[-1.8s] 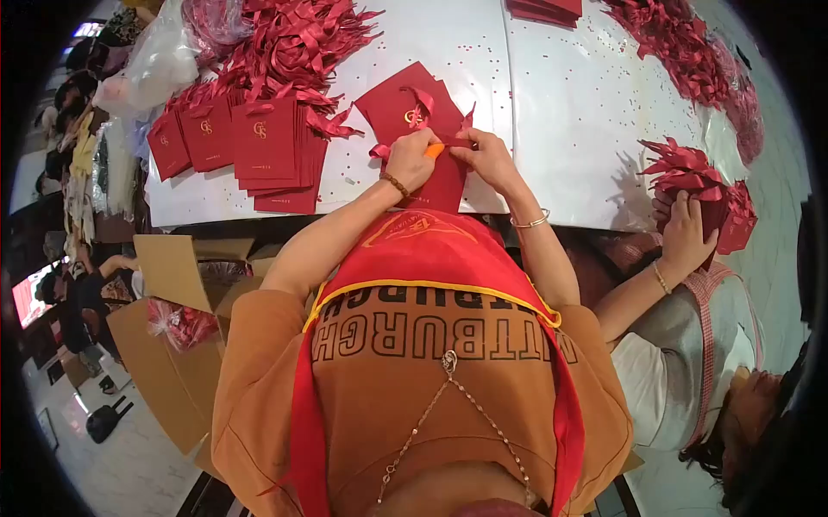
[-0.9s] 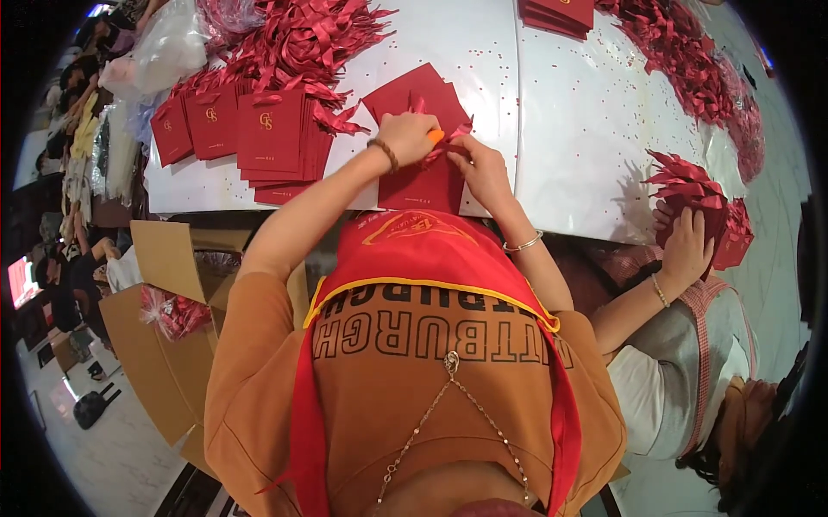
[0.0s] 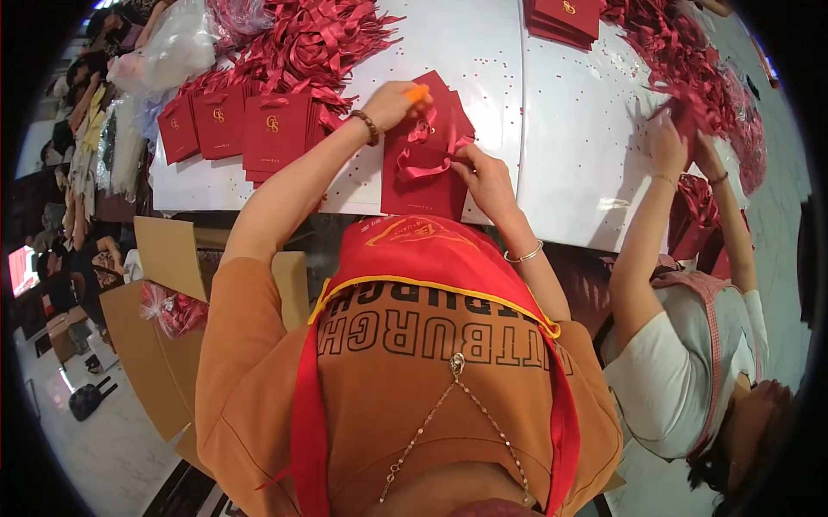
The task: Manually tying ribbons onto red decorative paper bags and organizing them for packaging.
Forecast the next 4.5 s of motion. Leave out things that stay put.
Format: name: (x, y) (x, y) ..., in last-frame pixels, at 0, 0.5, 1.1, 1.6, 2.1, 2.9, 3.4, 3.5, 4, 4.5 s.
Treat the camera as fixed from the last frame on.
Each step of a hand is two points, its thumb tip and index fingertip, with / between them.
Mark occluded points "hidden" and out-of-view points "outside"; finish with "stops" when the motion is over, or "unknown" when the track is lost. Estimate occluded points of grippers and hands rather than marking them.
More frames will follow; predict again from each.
orange-handled hook tool: (417, 94) (403, 126) (426, 133) (449, 125) (406, 97) (267, 104) (318, 114) (325, 116) (379, 131) (373, 87)
red paper bag with gold logo: (424, 178) (424, 180) (423, 180) (421, 180) (427, 155) (282, 125) (273, 124) stops
red paper bag with gold logo: (442, 116) (442, 116) (442, 116) (442, 116) (421, 122) (392, 130) (410, 128) (413, 127) (418, 126) (428, 150)
red satin ribbon: (424, 167) (426, 169) (426, 166) (422, 168) (446, 114) hidden hidden hidden (271, 95) (271, 95)
red satin ribbon: hidden hidden hidden hidden hidden hidden hidden (351, 25) (382, 111) (392, 146)
left hand: (427, 97)/(427, 108) (413, 119)/(408, 95) (433, 129)/(438, 100) (460, 125)/(445, 138) (412, 91)/(395, 67) (262, 101)/(256, 87) (357, 44)/(358, 39) (370, 59)/(371, 56) (377, 126)/(373, 124) (373, 82)/(370, 83)
right hand: (453, 165)/(460, 154) (456, 163)/(460, 152) (454, 163)/(458, 150) (454, 161)/(458, 142) (455, 152)/(469, 125) (406, 132)/(406, 117) (436, 143)/(436, 133) (442, 143)/(442, 133) (435, 115)/(436, 91) (436, 148)/(445, 115)

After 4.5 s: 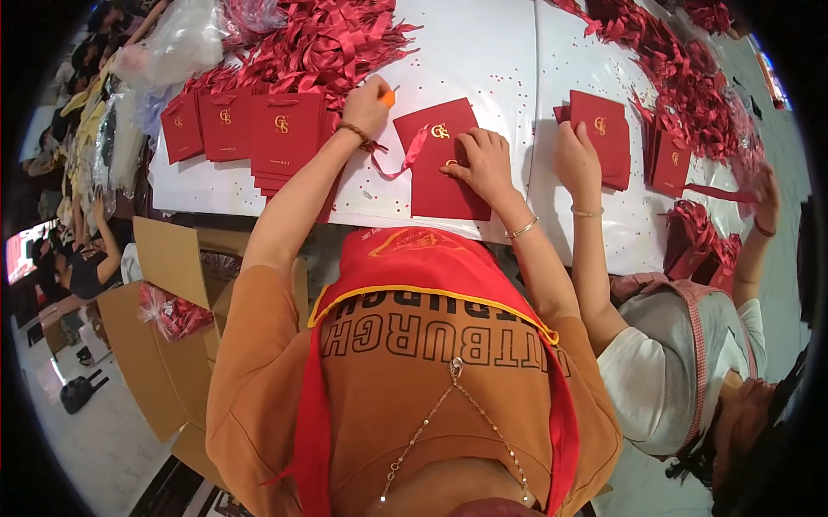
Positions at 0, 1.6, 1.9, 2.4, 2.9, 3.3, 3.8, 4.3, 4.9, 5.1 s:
orange-handled hook tool: (388, 98) (431, 174) (433, 172) (438, 178) (442, 184) (430, 165) (432, 156) (422, 130) (446, 153) (446, 157)
red paper bag with gold logo: (450, 178) (454, 205) (454, 207) (456, 211) (460, 212) (450, 213) (444, 214) (446, 209) stops
red satin ribbon: (404, 160) (387, 154) (382, 158) (386, 154) (387, 156) (403, 189) (381, 169) (410, 172) (418, 175) (417, 177)
left hand: (389, 93)/(385, 93) (434, 168)/(434, 163) (434, 168)/(435, 163) (439, 172)/(439, 166) (440, 173)/(440, 170) (434, 163)/(427, 156) (433, 165)/(433, 169) (425, 124)/(412, 124) (448, 150)/(442, 145) (449, 151)/(444, 146)
right hand: (448, 166)/(460, 133) (446, 169)/(446, 153) (447, 170)/(445, 154) (448, 172)/(445, 160) (449, 173)/(446, 162) (446, 177)/(451, 164) (443, 185)/(448, 173) (448, 175)/(452, 167) (452, 176)/(459, 159) (478, 185)/(485, 167)

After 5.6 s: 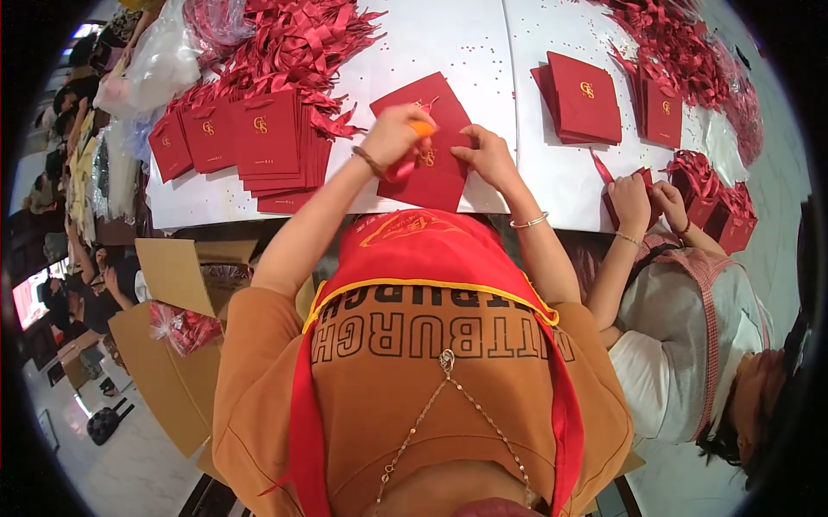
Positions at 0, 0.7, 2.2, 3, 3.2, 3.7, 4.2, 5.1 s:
orange-handled hook tool: (422, 129) (443, 149) (438, 148) (439, 153) (434, 140) (435, 139) (422, 105) (443, 130)
red paper bag with gold logo: (426, 171) (429, 175) (428, 176) (428, 182) (423, 178) (417, 175) (418, 174) (430, 151)
red satin ribbon: (404, 168) (422, 115) (417, 121) (414, 126) (422, 170) (413, 172) (418, 158) (473, 93)
left hand: (428, 125)/(431, 127) (447, 141)/(446, 137) (438, 143)/(446, 134) (442, 146)/(444, 137) (441, 140)/(434, 138) (429, 142)/(432, 147) (432, 103)/(415, 118) (447, 117)/(454, 112)
right hand: (455, 149)/(462, 136) (456, 152)/(458, 143) (456, 156)/(454, 142) (451, 158)/(450, 147) (451, 153)/(449, 143) (445, 159)/(444, 149) (447, 159)/(448, 150) (473, 146)/(472, 134)

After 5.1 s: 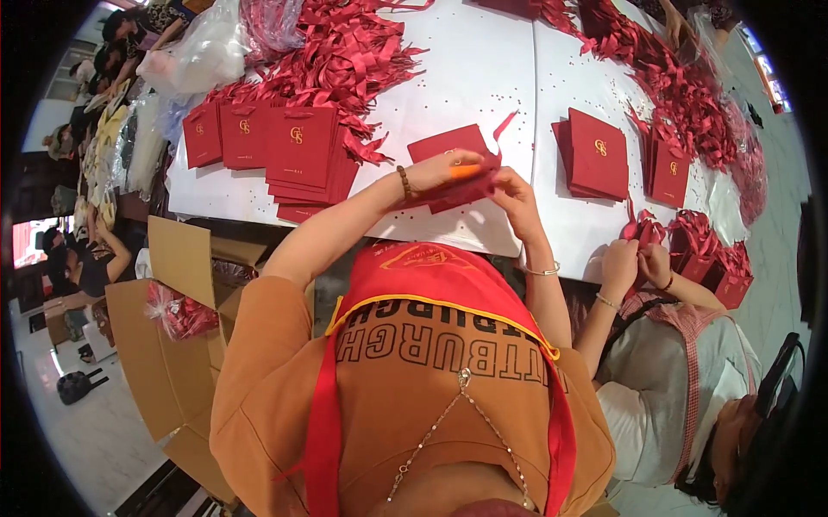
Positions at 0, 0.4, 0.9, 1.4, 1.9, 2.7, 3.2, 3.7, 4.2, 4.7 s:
orange-handled hook tool: (466, 171) (451, 176) (433, 183) (416, 189) (433, 178) (445, 176) (452, 179) (434, 171) (454, 140) (393, 144)
red paper bag with gold logo: (450, 189) (459, 195) (456, 197) (453, 204) (456, 212) stops
red satin ribbon: (498, 140) (471, 138) (471, 138) (467, 138) (467, 145) (468, 145) (473, 145) (462, 152) (466, 150) (470, 149)
red satin ribbon: hidden (363, 66) (367, 72) (393, 134) (395, 128) (400, 131) (405, 133) (408, 181) (432, 177) (417, 180)
left hand: (471, 159)/(478, 155) (393, 109)/(394, 102) (393, 117)/(393, 117) (422, 188)/(423, 182) (437, 171)/(435, 168) (443, 172)/(443, 171) (452, 177)/(452, 170) (436, 177)/(429, 178) (456, 139)/(447, 143) (393, 141)/(385, 139)
right hand: (491, 189)/(492, 178) (519, 178)/(516, 177) (475, 174)/(476, 169) (456, 174)/(463, 158) (453, 185)/(457, 166) (455, 185)/(454, 168) (458, 186)/(457, 172) (445, 193)/(451, 187) (448, 194)/(451, 187) (456, 186)/(464, 171)

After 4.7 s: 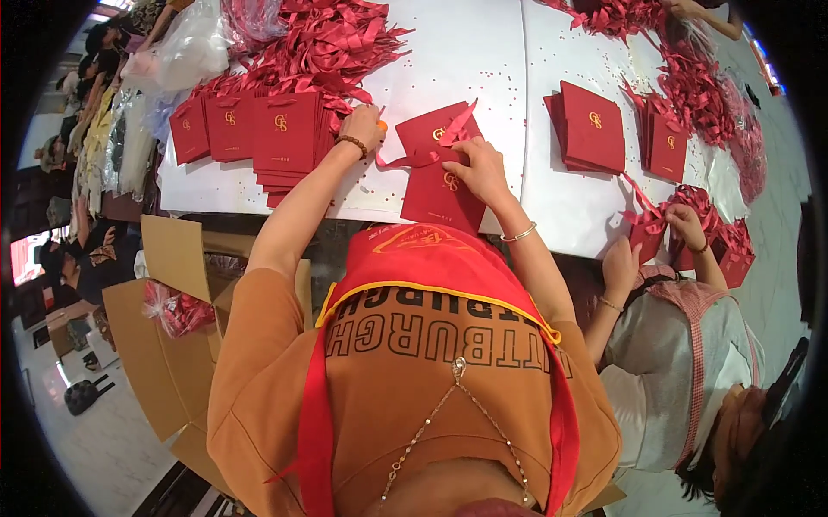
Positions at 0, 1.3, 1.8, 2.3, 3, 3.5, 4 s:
orange-handled hook tool: (382, 125) (459, 168) (466, 172) (472, 174) (470, 180) (472, 180) (467, 173)
red paper bag with gold logo: (444, 193) (452, 196) (456, 199) (458, 202) (459, 209) (456, 210) (453, 202)
red satin ribbon: (408, 160) (423, 198) (451, 182) (478, 167) (475, 159) (482, 168) (474, 165)
left hand: (381, 122)/(373, 121) (465, 164)/(468, 159) (470, 166)/(471, 160) (471, 173)/(473, 165) stops
right hand: (447, 164)/(455, 149) (473, 179)/(482, 166) (478, 176)/(483, 163) (480, 181)/(487, 170) (486, 183)/(487, 172) (484, 184)/(489, 175) (481, 180)/(485, 167)

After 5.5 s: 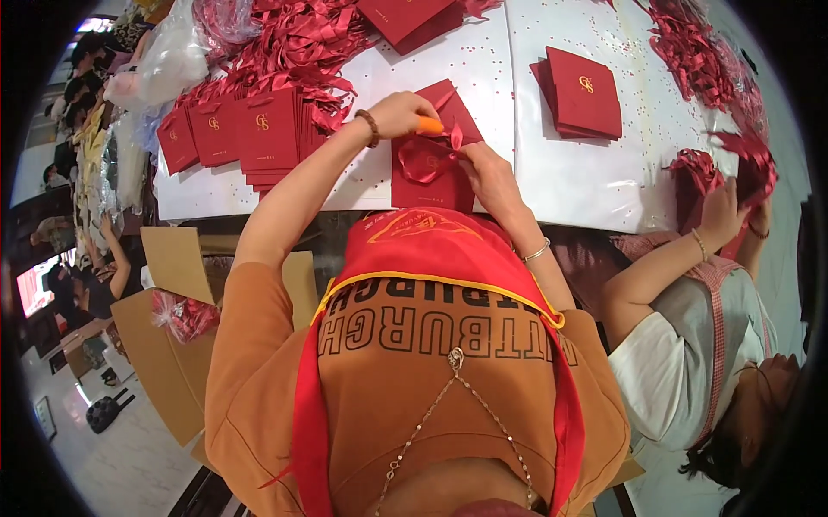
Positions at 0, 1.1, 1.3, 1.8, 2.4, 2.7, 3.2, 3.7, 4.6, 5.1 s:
orange-handled hook tool: (428, 125) (385, 67) (398, 120) (299, 126) (246, 97) (336, 33) outside (371, 112) (370, 132) (380, 128)
red paper bag with gold logo: (433, 178) (428, 151) (419, 144) (320, 143) (264, 124) stops
red paper bag with gold logo: (442, 109) (442, 109) (442, 109) (442, 109) (414, 123) (420, 123) (436, 143) (434, 146) (430, 150) (427, 144)
red satin ribbon: (444, 100) (474, 96) (466, 102) (345, 79) hidden hidden hidden hidden hidden hidden
red satin ribbon: (426, 162) (445, 106) (442, 107) (334, 100) hidden hidden hidden (256, 97) stops
red satin ribbon: hidden hidden hidden hidden hidden (321, 18) outside (384, 113) (377, 151) (374, 152)
left hand: (438, 123)/(435, 125) (397, 72)/(386, 48) (411, 112)/(410, 98) (307, 117)/(287, 89) (243, 96)/(240, 80) (336, 30)/(332, 29) outside (382, 106)/(397, 80) (372, 136)/(392, 111) (386, 120)/(395, 121)
right hand: (464, 163)/(463, 152) (464, 159)/(472, 137) (458, 148)/(470, 127) (408, 128)/(413, 110) (434, 130)/(449, 102) (426, 152)/(436, 104) (452, 181)/(442, 131) (479, 139)/(492, 116) (448, 130)/(457, 123) (441, 130)/(448, 103)

